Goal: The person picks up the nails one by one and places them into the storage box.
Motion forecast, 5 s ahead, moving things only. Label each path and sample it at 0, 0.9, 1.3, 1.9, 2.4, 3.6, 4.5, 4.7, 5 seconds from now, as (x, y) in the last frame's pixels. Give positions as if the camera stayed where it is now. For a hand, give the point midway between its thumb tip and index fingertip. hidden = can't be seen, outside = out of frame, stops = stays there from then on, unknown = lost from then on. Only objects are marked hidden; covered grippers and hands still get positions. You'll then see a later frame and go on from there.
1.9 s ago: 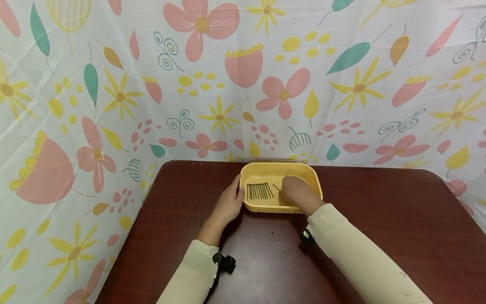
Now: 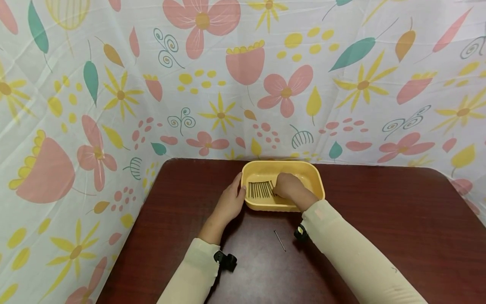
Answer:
thin dark metal nail: (279, 240) (279, 240) (279, 240) (279, 240) (279, 240) (280, 238) (283, 224) (285, 211) (287, 193)
right hand: (285, 191) (288, 189) (291, 210) (289, 235) (287, 239) (290, 240) (292, 224) (294, 212) (295, 194)

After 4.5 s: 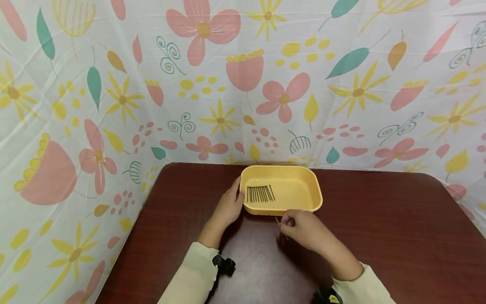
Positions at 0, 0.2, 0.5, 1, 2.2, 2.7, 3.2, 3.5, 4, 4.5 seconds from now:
thin dark metal nail: (281, 227) (284, 215) (285, 197) (281, 187) (277, 192) stops
right hand: (290, 228) (292, 215) (293, 198) (290, 191) (287, 193) stops

